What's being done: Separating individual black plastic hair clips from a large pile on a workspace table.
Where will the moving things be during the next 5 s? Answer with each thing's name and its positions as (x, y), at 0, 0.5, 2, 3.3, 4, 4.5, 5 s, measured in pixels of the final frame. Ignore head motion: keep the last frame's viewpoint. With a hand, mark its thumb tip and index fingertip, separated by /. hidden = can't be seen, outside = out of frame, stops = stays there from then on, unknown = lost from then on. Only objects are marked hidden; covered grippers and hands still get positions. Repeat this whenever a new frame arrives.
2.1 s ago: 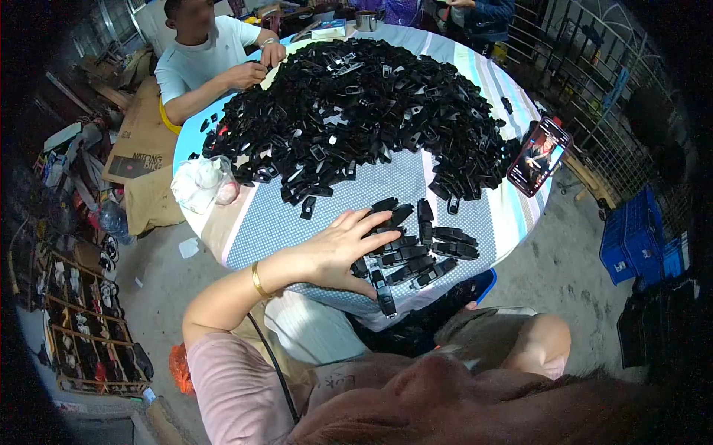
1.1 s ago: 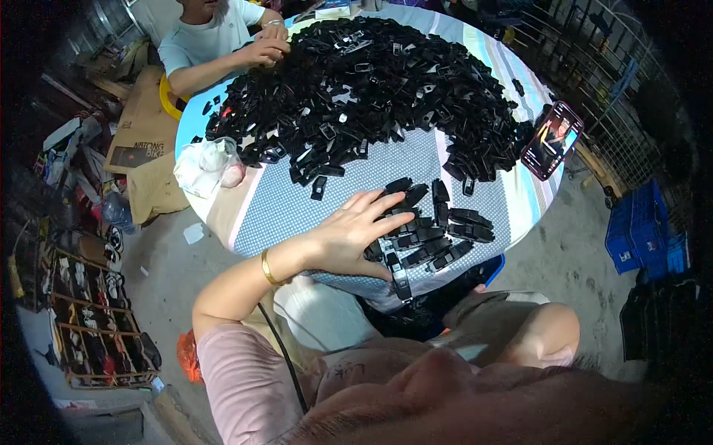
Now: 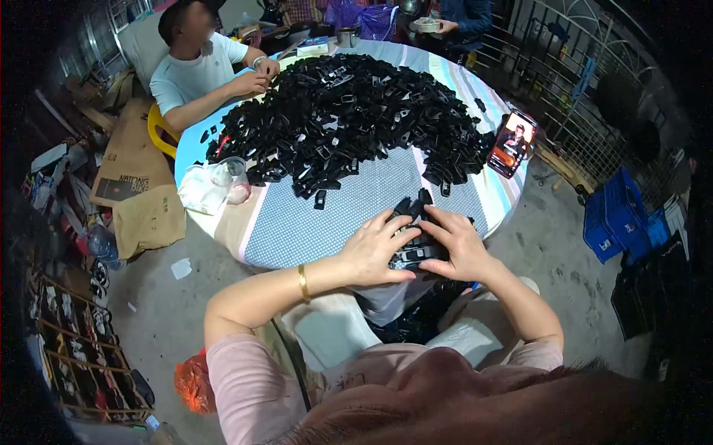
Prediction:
bunch of black hair clips: (417, 236) (435, 273) hidden hidden hidden hidden hidden
large pile of black clip parts: (348, 113) (348, 113) (364, 113) (357, 112) (341, 117) (374, 77) (374, 77)
left hand: (406, 279)/(414, 231) (408, 310)/(424, 289) (357, 81)/(343, 72) (359, 121)/(350, 108) (411, 213)/(431, 192) (411, 223)/(425, 208) (411, 223)/(417, 194)
right hand: (421, 266)/(421, 221) (442, 297)/(442, 279) (357, 200)/(352, 171) (415, 116)/(436, 92) (350, 108)/(361, 90) (364, 223)/(325, 190) (450, 236)/(434, 224)

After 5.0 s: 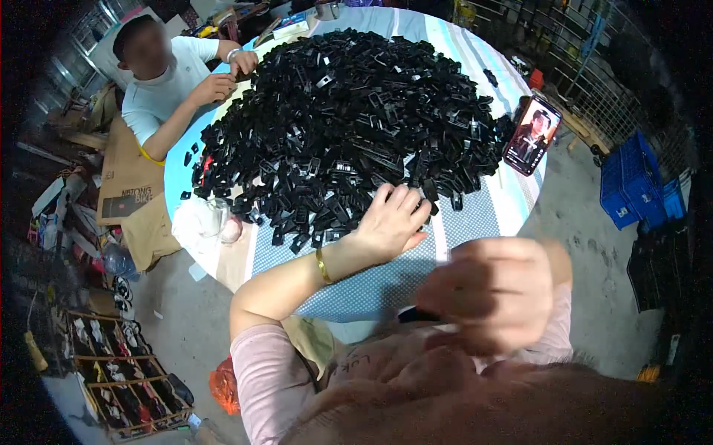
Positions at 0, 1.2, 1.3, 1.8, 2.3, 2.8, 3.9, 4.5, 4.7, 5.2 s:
large pile of black clip parts: (348, 125) (349, 124) (349, 126) (366, 122) stops
black plastic hair clip: hidden hidden hidden (417, 213) (423, 229) (425, 225) (425, 267) stops
black plastic hair clip: hidden hidden hidden hidden hidden hidden hidden (430, 217) (430, 218) (434, 242)
left hand: (419, 237)/(424, 205) (409, 222)/(416, 206) (407, 220)/(414, 205) (412, 224)/(412, 210) (408, 239)/(410, 223) (411, 234)/(407, 221) (389, 191)/(389, 175) (410, 230)/(406, 218) (409, 231)/(405, 219) (403, 203)/(395, 185)
right hand: (452, 323)/(432, 323) (368, 113)/(367, 88) (373, 114)/(372, 89) (437, 201)/(437, 182) (446, 225)/(443, 214) (444, 233)/(443, 217) (437, 192)/(435, 171) (442, 224)/(441, 208) (444, 232)/(443, 216) (431, 219)/(432, 210)

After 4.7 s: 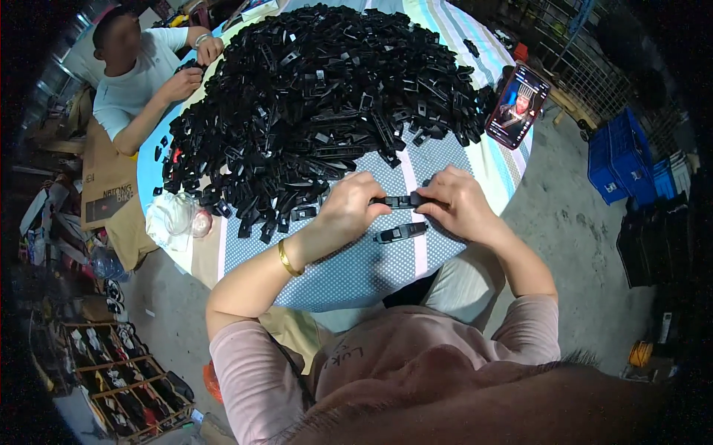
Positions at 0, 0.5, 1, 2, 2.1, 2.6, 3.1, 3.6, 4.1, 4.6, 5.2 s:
black plastic hair clip: (399, 201) (406, 240) stops
black plastic hair clip: hidden hidden (389, 188) (398, 207) (398, 207) (411, 224) stops
black plastic hair clip: hidden hidden hidden hidden hidden hidden (398, 197) (380, 191) (386, 190) (391, 195) (398, 214)
left hand: (385, 211)/(380, 199) (376, 182)/(367, 164) (374, 194)/(374, 190) (392, 218)/(384, 206) (392, 217)/(385, 205) (385, 195)/(381, 175) (389, 209)/(391, 186) (388, 203)/(385, 182) (372, 193)/(374, 177) (379, 207)/(376, 192) (379, 193)/(375, 179)
right hand: (422, 211)/(421, 193) (408, 198)/(408, 187) (409, 165)/(408, 144) (406, 215)/(404, 199) (406, 212)/(405, 197) (388, 145)/(388, 121) (421, 164)/(422, 147) (424, 180)/(414, 171) (420, 198)/(417, 179) (416, 198)/(415, 182) (402, 206)/(404, 194)

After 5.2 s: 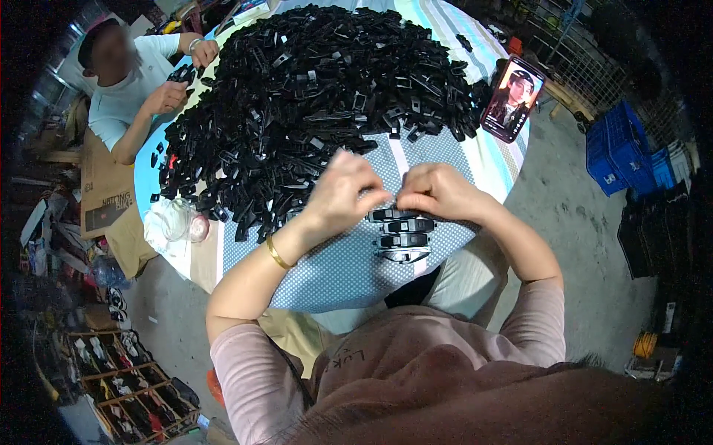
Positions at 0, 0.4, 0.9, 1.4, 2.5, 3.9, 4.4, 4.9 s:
black plastic hair clip: hidden hidden (385, 184) (374, 180) (386, 193) (382, 212) stops
black plastic hair clip: hidden hidden hidden hidden hidden (340, 163) (341, 166) (358, 177)
left hand: (376, 192)/(372, 178) (329, 155)/(333, 130) (378, 197)/(373, 182) (382, 197)/(384, 179) (377, 206)/(368, 194) (339, 180)/(338, 151) (321, 163)/(335, 123) (348, 198)/(345, 167)
right hand: (400, 205)/(401, 192) (360, 156)/(357, 139) (394, 148)/(391, 134) (407, 181)/(410, 172) (411, 204)/(410, 188) (386, 159)/(377, 144) (387, 147)/(388, 129) (377, 185)/(372, 167)

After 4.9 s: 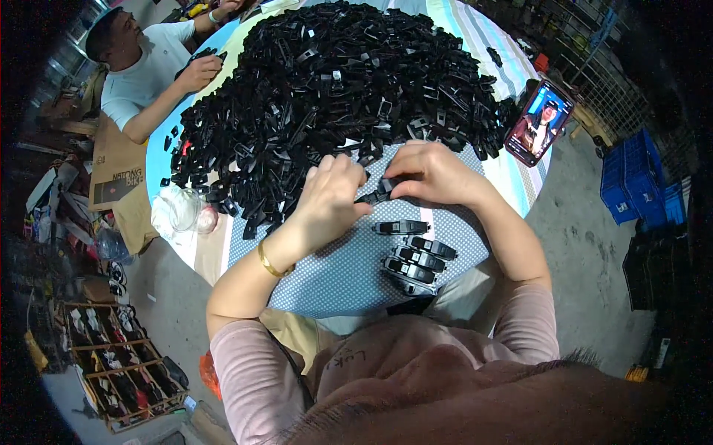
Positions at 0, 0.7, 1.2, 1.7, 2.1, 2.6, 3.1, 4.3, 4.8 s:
black plastic hair clip: (377, 195) (378, 197) (369, 233) stops
black plastic hair clip: hidden hidden hidden hidden hidden (350, 196) (360, 200) (366, 234) (366, 234)
left hand: (362, 206)/(362, 175) (363, 207)/(358, 195) (320, 216)/(333, 193) (320, 181)/(332, 157) (336, 183)/(343, 170) (353, 216)/(357, 195) (355, 214)/(353, 193) (370, 214)/(376, 179) (370, 215)/(361, 197)
right hand: (393, 196)/(390, 177) (376, 207)/(377, 187) (371, 192)/(371, 180) (376, 163)/(363, 152) (372, 199)/(372, 186) (400, 216)/(394, 203) (388, 204)/(386, 188) (388, 177)/(382, 163) (392, 194)/(389, 176)

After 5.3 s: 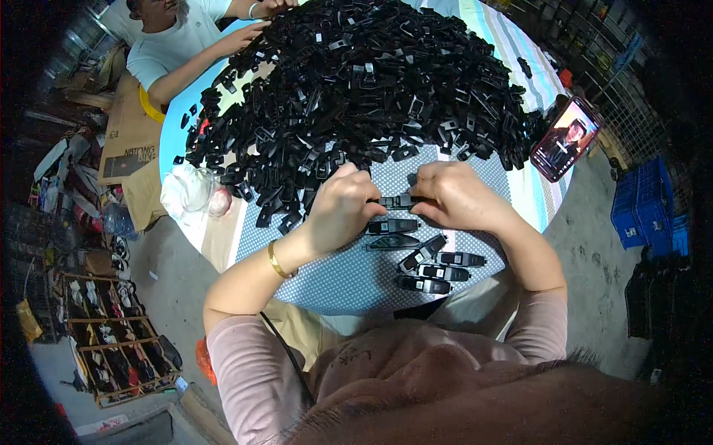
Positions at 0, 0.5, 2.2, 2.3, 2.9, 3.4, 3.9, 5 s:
black plastic hair clip: (398, 201) (400, 224) stops
black plastic hair clip: hidden hidden hidden hidden (393, 174) (396, 178) (397, 186) (405, 198)
left hand: (385, 214)/(377, 203) (354, 152)/(361, 130) (359, 154)/(359, 138) (356, 154)/(356, 138) (372, 184)/(370, 173) (376, 187)/(375, 179) (381, 196)/(378, 185) (345, 155)/(341, 145)
right hand: (415, 212)/(414, 193) (405, 166)/(400, 147) (411, 154)/(396, 136) (411, 155)/(397, 138) (412, 162)/(401, 141) (411, 170)/(404, 150) (416, 197)/(414, 177) (407, 160)/(406, 141)

